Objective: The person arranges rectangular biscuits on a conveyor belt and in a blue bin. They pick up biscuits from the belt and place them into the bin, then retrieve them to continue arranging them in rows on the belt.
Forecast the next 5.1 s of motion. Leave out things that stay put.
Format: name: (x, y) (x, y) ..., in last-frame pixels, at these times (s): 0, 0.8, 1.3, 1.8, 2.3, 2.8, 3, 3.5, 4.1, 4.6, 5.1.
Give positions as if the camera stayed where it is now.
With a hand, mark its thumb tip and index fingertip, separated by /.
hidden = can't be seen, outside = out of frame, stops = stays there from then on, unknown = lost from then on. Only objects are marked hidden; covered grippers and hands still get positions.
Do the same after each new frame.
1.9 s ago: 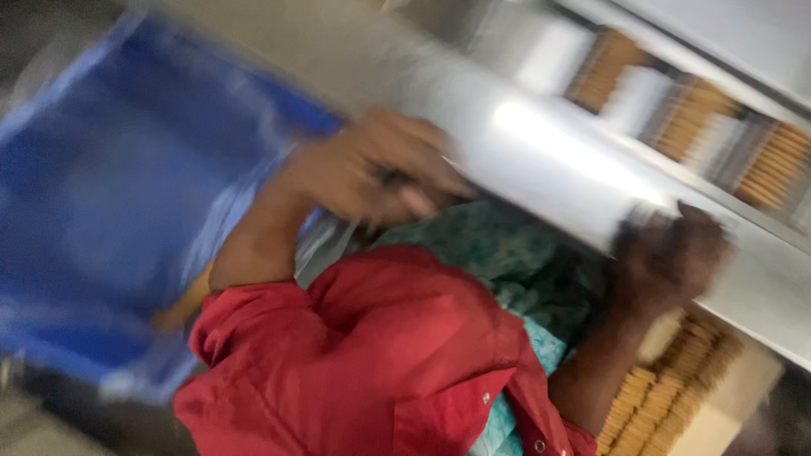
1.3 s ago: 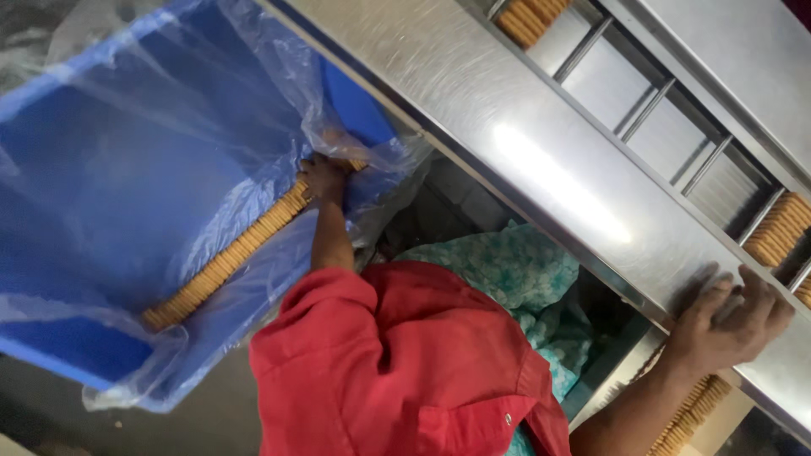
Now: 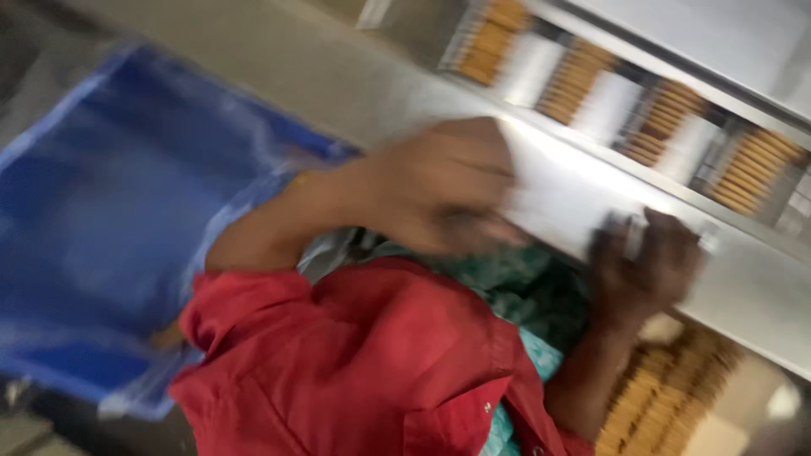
small stack of biscuits: hidden hidden hidden hidden (478, 52) (674, 208) (674, 208) (674, 208) hidden hidden hidden
stack of biscuits: hidden hidden hidden hidden hidden (622, 415) (626, 426) (621, 368) (628, 330) (689, 301) outside
left hand: (464, 214)/(465, 197) (339, 160)/(329, 149) (328, 162)/(304, 150) (308, 171)/(286, 161) (473, 138)/(485, 112) (677, 316)/(715, 307) (669, 426)/(690, 432) (624, 336)/(639, 336) (606, 337)/(628, 313) (559, 276)/(604, 252) (561, 153)/(580, 138)
right hand: (626, 232)/(633, 229) (649, 236)/(660, 226) (633, 230)/(647, 223) (608, 219)/(622, 210) (542, 257)/(546, 251) outside (598, 424)/(647, 453) (595, 397)/(636, 407) (613, 350)/(664, 353) (664, 302)/(726, 288) (755, 206)/outside

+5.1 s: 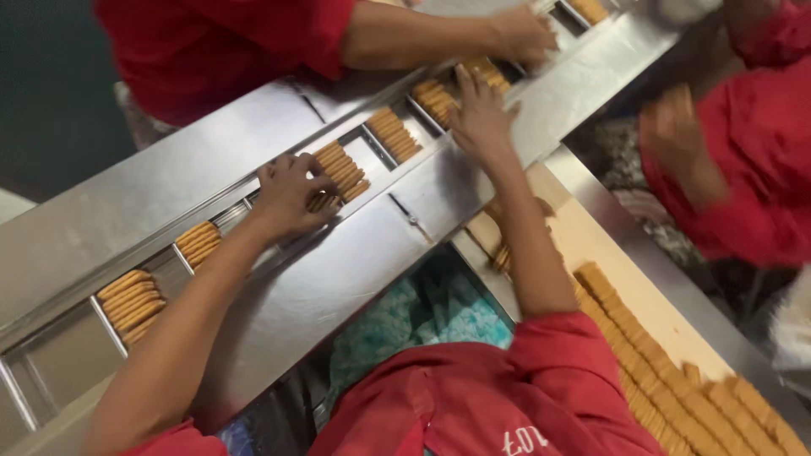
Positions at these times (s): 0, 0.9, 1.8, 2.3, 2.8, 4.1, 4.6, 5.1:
stack of biscuits: hidden (556, 298) (545, 277) (225, 161) hidden hidden hidden hidden
stack of biscuits: hidden hidden hidden hidden hidden (541, 314) (356, 123) (429, 78)
left hand: (335, 215)/(331, 194) (520, 296)/(539, 272) (545, 298)/(544, 257) (293, 195)/(297, 171) (434, 182)/(435, 168) (535, 328)/(537, 288) (312, 176)/(315, 144) (370, 110)/(369, 87)
right hand: (450, 114)/(464, 78) (569, 331)/(593, 309) (544, 308)/(567, 272) (350, 123)/(375, 93) (574, 241)/(582, 216) (531, 326)/(550, 293) (345, 130)/(361, 99) (395, 77)/(418, 55)

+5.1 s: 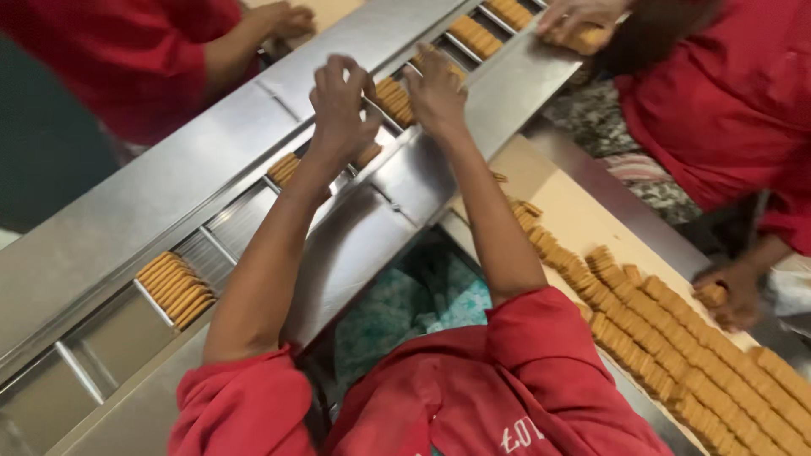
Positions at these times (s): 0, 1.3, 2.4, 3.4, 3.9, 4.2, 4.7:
stack of biscuits: hidden (543, 274) outside hidden hidden hidden hidden
stack of biscuits: hidden hidden hidden (565, 299) (574, 317) (556, 320) (547, 312)
left hand: (384, 116)/(380, 93) (537, 292)/(539, 260) (82, 431)/(37, 395) (519, 299)/(537, 270) (518, 302)/(529, 273) (511, 295)/(523, 284) (538, 318)/(533, 284)
right hand: (403, 75)/(422, 47) (543, 293)/(561, 267) (164, 308)/(161, 297) (511, 348)/(539, 316) (586, 353)/(614, 336) (560, 352)/(590, 323) (535, 324)/(553, 296)

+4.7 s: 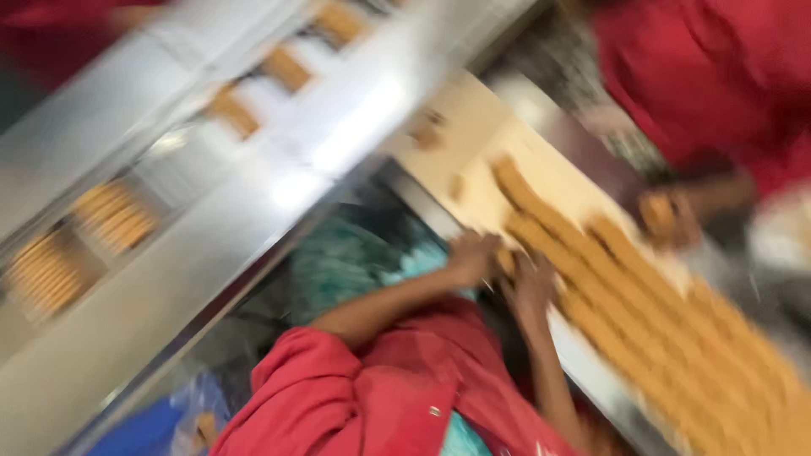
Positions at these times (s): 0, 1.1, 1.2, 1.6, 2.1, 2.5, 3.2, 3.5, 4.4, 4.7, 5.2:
stack of biscuits: (506, 261) outside outside hidden hidden hidden hidden hidden hidden hidden hidden
stack of biscuits: hidden hidden hidden (530, 207) (517, 207) (502, 208) (504, 214) (495, 214) outside outside outside
left hand: (500, 270)/(497, 238) (13, 311)/outside (6, 283)/outside (301, 258)/(305, 221) (467, 180)/(474, 168) (474, 201)/(481, 187) (482, 227)/(489, 195) (486, 221)/(491, 199) outside outside (62, 227)/(87, 207)
right hand: (496, 275)/(514, 247) (159, 170)/(151, 165) (185, 204)/(172, 203) (445, 250)/(470, 214) (519, 254)/(552, 236) (502, 241)/(524, 210) (533, 223)/(537, 210) (485, 227)/(504, 207) (150, 200)/(104, 190) (163, 194)/(158, 187) (481, 163)/(476, 159)

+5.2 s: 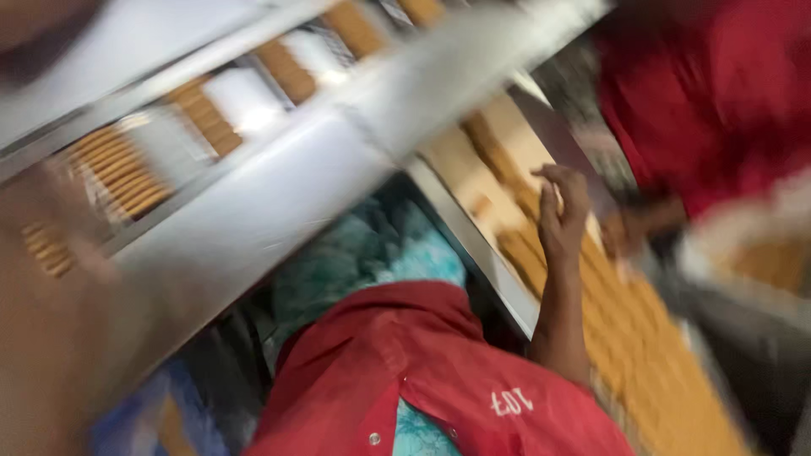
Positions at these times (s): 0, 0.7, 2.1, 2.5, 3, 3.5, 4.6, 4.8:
stack of biscuits: hidden (525, 251) (513, 248) (318, 207) (135, 181) hidden hidden hidden
stack of biscuits: hidden hidden hidden (391, 186) (181, 137) hidden hidden hidden
stack of biscuits: hidden hidden hidden hidden hidden (565, 265) (538, 280) (546, 281)
left hand: (133, 227)/(150, 203) (473, 217)/(490, 204) (504, 261)/(505, 229) (341, 212)/(335, 168) (167, 204)/(156, 180) (465, 215)/(481, 195) (525, 294)/(529, 266) (539, 295)/(541, 263)
right hand: (543, 185)/(536, 179) (566, 284)/(577, 268) (502, 257)/(524, 231) (383, 201)/(369, 167) (188, 135)/(178, 127) (521, 280)/(573, 258) (525, 296)/(554, 276) (527, 288)/(553, 262)

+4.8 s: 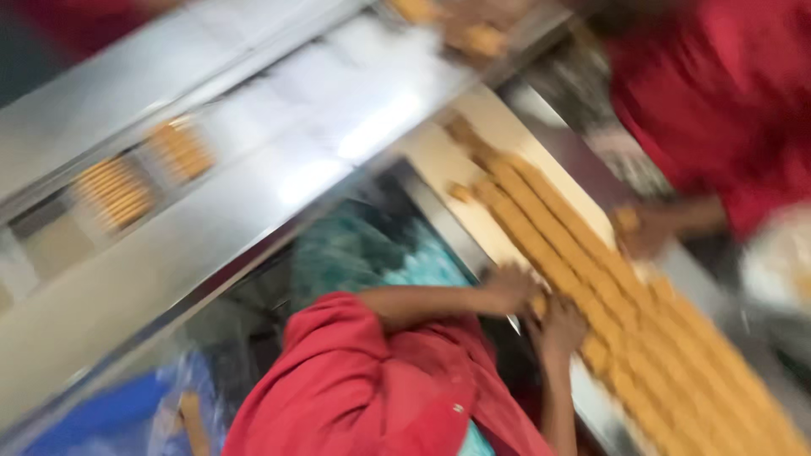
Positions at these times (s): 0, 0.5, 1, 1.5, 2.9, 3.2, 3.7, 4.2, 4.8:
stack of biscuits: (539, 304) (125, 182) (92, 200) hidden hidden hidden hidden hidden hidden
stack of biscuits: hidden (234, 168) (125, 166) (192, 100) hidden hidden hidden hidden hidden
stack of biscuits: hidden hidden hidden (531, 321) (427, 228) outside outside outside hidden
single rectangular biscuit: hidden hidden hidden hidden (45, 191) (45, 191) (116, 124) (212, 107) hidden
left hand: (532, 319)/(537, 286) (186, 202)/(170, 173) (116, 215)/(106, 201) (338, 278)/(347, 254) (444, 239)/(440, 201) (104, 226)/(71, 189) (22, 236)/(12, 208) (111, 155)/(106, 129) (494, 267)/(499, 264)
right hand: (519, 310)/(546, 285) (248, 202)/(219, 159) (91, 173)/(108, 167) (384, 241)/(405, 205) (436, 248)/(443, 209) (254, 150)/(225, 127) (204, 124)/(205, 104) (311, 133)/(323, 122) (542, 337)/(552, 330)

